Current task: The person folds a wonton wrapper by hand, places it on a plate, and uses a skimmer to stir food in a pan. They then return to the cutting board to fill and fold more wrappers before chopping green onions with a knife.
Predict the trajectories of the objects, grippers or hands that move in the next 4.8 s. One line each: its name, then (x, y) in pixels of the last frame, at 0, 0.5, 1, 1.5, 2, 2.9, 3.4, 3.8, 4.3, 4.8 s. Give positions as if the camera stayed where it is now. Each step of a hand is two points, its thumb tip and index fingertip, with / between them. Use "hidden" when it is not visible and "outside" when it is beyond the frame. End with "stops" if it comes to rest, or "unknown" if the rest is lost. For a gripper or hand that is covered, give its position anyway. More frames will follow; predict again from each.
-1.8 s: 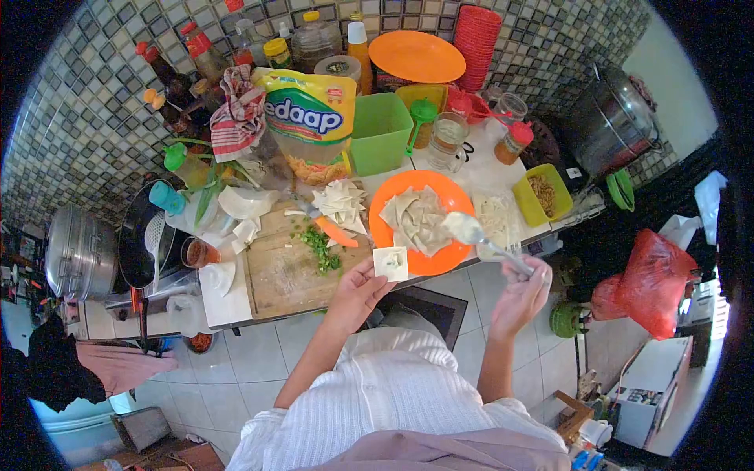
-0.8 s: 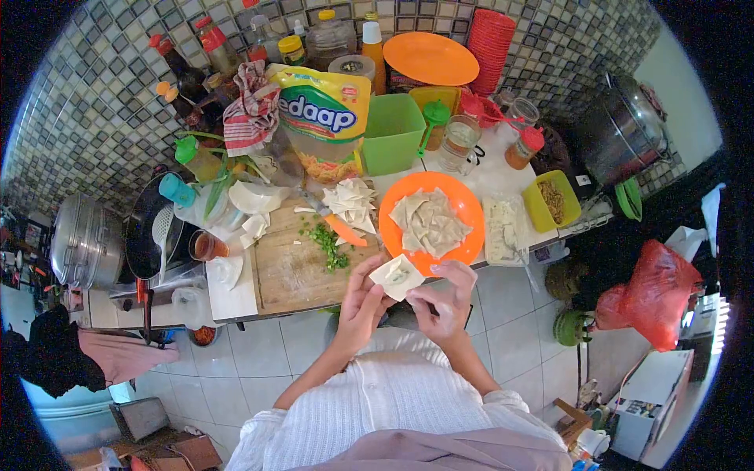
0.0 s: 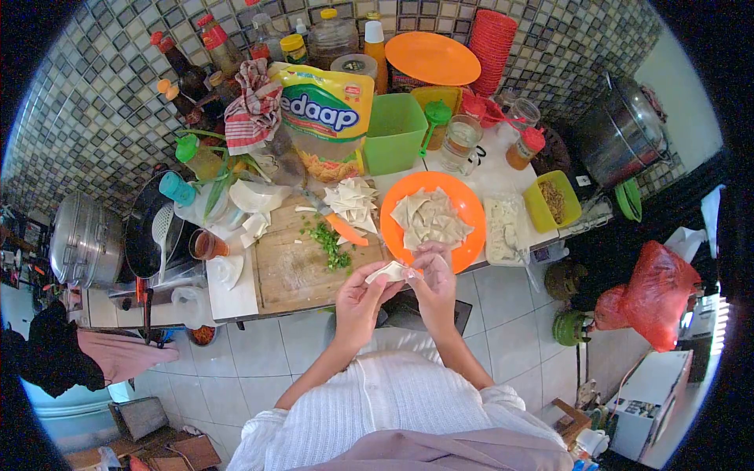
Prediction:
small filled wonton: (390, 273) (388, 267) (390, 274) (390, 276) (390, 206) hidden hidden hidden hidden hidden
left hand: (381, 278)/(385, 263) (381, 275)/(383, 259) (379, 277)/(382, 266) (370, 272)/(375, 270) (327, 271)/(343, 265) (264, 299)/(278, 314) (206, 303)/(218, 319) (178, 310)/(188, 318) (177, 315)/(181, 319) (175, 321)/(179, 325)
right hand: (405, 271)/(414, 270) (406, 266)/(409, 271) (399, 274)/(402, 265) (400, 271)/(400, 270) (378, 210)/(380, 205) (330, 233)/(333, 223) (324, 264)/(327, 248) (315, 247)/(319, 233) (240, 191)/(245, 182) (258, 186)/(260, 184)

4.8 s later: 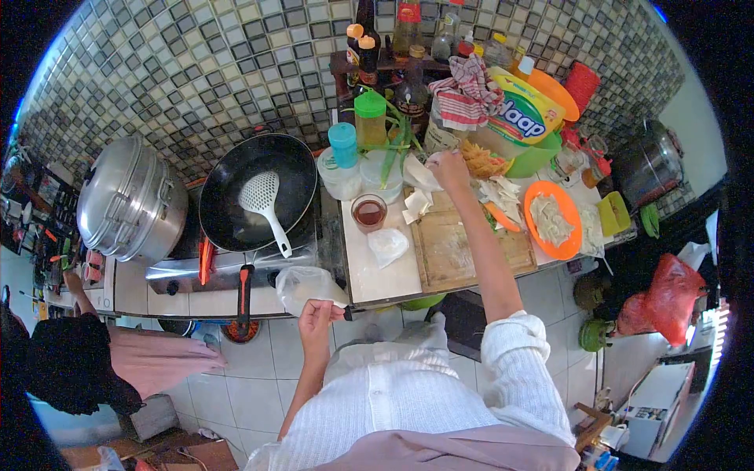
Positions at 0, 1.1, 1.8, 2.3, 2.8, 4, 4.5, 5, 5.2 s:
orange-handled knife: (494, 211) (494, 211) (494, 211) (494, 211) (494, 211) (488, 202) (497, 207) (499, 238) (485, 251)
wonton wrapper sheet: hidden hidden hidden (427, 152) (481, 224) (461, 248) stops
left hand: (327, 302)/(331, 307) (341, 291)/(345, 295) unknown
right hand: (429, 166)/(428, 164) (434, 159)/(434, 160) (432, 162)/(433, 164) (446, 156)/(446, 153) (482, 209)/(479, 208) (501, 221)/(508, 210) (504, 237)/(502, 229) (499, 259)/(496, 262) (489, 275)/(488, 282)

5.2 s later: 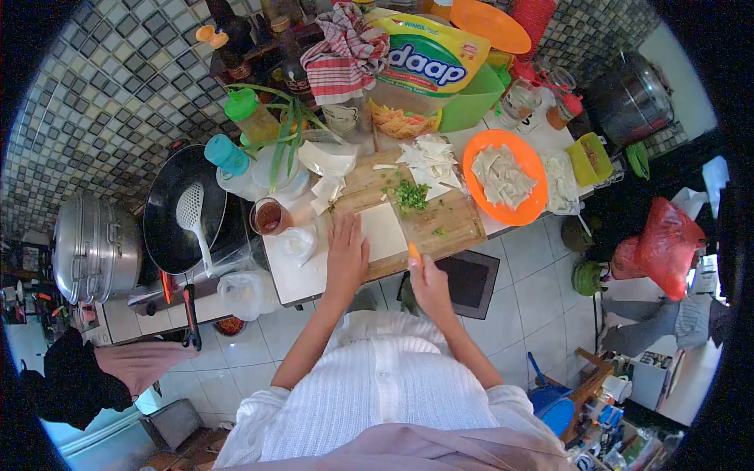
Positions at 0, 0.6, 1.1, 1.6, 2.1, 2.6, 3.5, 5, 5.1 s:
orange-handled knife: (405, 235) (379, 243) (377, 240) (377, 241) (376, 236) (377, 241) (377, 249) (378, 201) (376, 200)
wonton wrapper sheet: (379, 232) (377, 232) (374, 232) (378, 231) (382, 229) (383, 231) (384, 230) (373, 266) (370, 265)
right hand: (412, 263)/(416, 268) (387, 273)/(396, 278) (388, 272)/(398, 276) (388, 271)/(399, 271) (385, 267)/(396, 271) (386, 273)/(398, 280) (387, 281)/(398, 289) (386, 229)/(406, 224) (387, 229)/(406, 224)

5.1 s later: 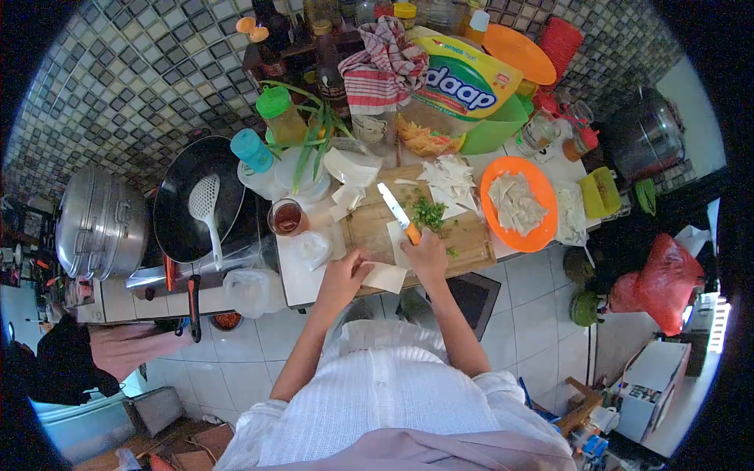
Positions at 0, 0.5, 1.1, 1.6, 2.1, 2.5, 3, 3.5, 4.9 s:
orange-handled knife: (399, 214) (436, 171) (405, 261) (403, 262) (403, 261) (423, 282) (446, 264) (452, 257) (427, 262)
wonton wrapper sheet: (384, 277) (399, 246) (400, 245) (406, 242) (409, 243) (408, 245) (414, 247) (409, 253) (372, 199)
left hand: (372, 266)/(366, 262) (379, 249)/(374, 241) (382, 259)/(379, 237) (391, 258)/(388, 234) (391, 258)/(388, 233) (391, 260)/(387, 235) (414, 251)/(413, 235) (409, 248)/(402, 238) (368, 263)/(360, 248)
right hand: (402, 243)/(421, 241) (431, 202)/(439, 211) (409, 287)/(421, 282) (406, 282)/(417, 287) (408, 286)/(419, 290) (428, 308)/(435, 312) (451, 294)/(453, 301) (457, 286)/(459, 293) (432, 292)/(439, 284)

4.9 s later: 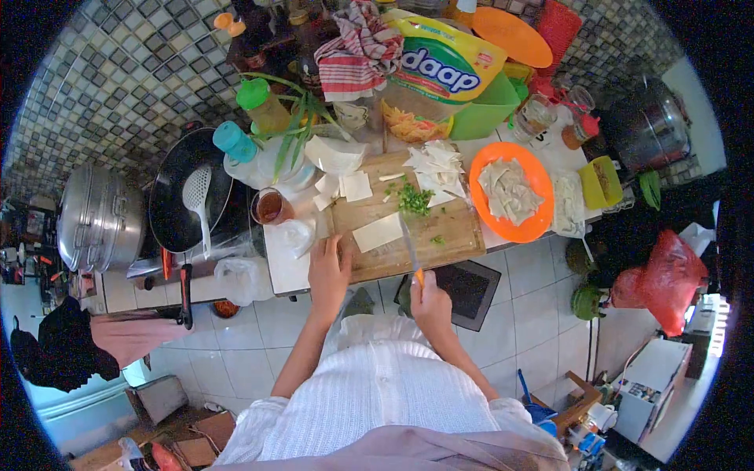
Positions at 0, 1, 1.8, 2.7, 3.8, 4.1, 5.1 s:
orange-handled knife: (411, 251) (387, 246) (390, 253) (435, 258) (429, 234) stops
cut strip of wonton wrapper: (378, 232) (390, 226) (392, 228) (359, 186) stops
left hand: (349, 251)/(341, 237) (377, 250)/(372, 226) (376, 250)/(372, 227) (377, 251)/(371, 230) (342, 153)/(342, 144) (351, 152)/(352, 143) (339, 155)/(348, 147)
right hand: (415, 282)/(423, 274) (393, 272)/(405, 273) (395, 276)/(407, 280) (439, 287)/(444, 291) (440, 261)/(445, 269) stops

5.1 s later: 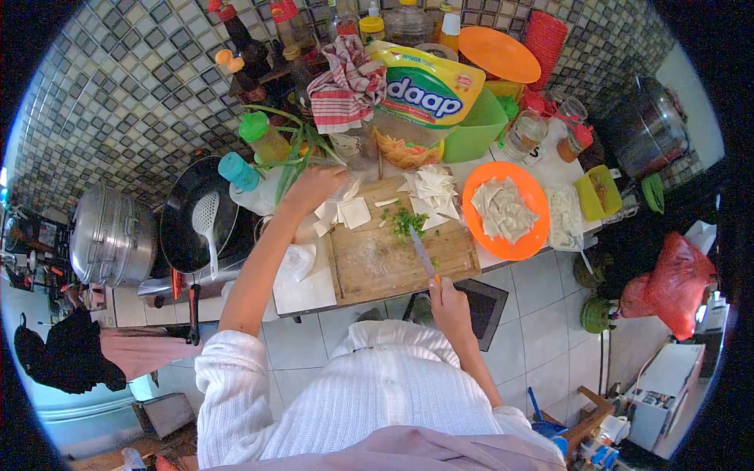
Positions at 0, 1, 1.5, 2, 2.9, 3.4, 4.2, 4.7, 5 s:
orange-handled knife: (423, 256) (419, 258) (418, 257) (418, 259) (419, 261) (420, 262) (421, 261) (416, 261) (381, 268)
wonton wrapper sheet: hidden hidden hidden hidden hidden hidden (339, 242) (368, 266) (370, 263)
left hand: (335, 183)/(343, 175) (344, 179)/(343, 169) (342, 182)/(344, 178) (343, 182)/(343, 177) (339, 182)/(345, 173) (328, 185)/(341, 174) (324, 241)/(329, 228) (346, 277)/(337, 261) (363, 285)/(347, 259)
right hand: (432, 283)/(438, 289) (428, 286)/(434, 290) (428, 286)/(434, 291) (427, 287)/(434, 292) (428, 288)/(434, 291) (428, 288)/(435, 291) (427, 288)/(433, 292) (419, 287)/(424, 291) (390, 294)/(400, 290)

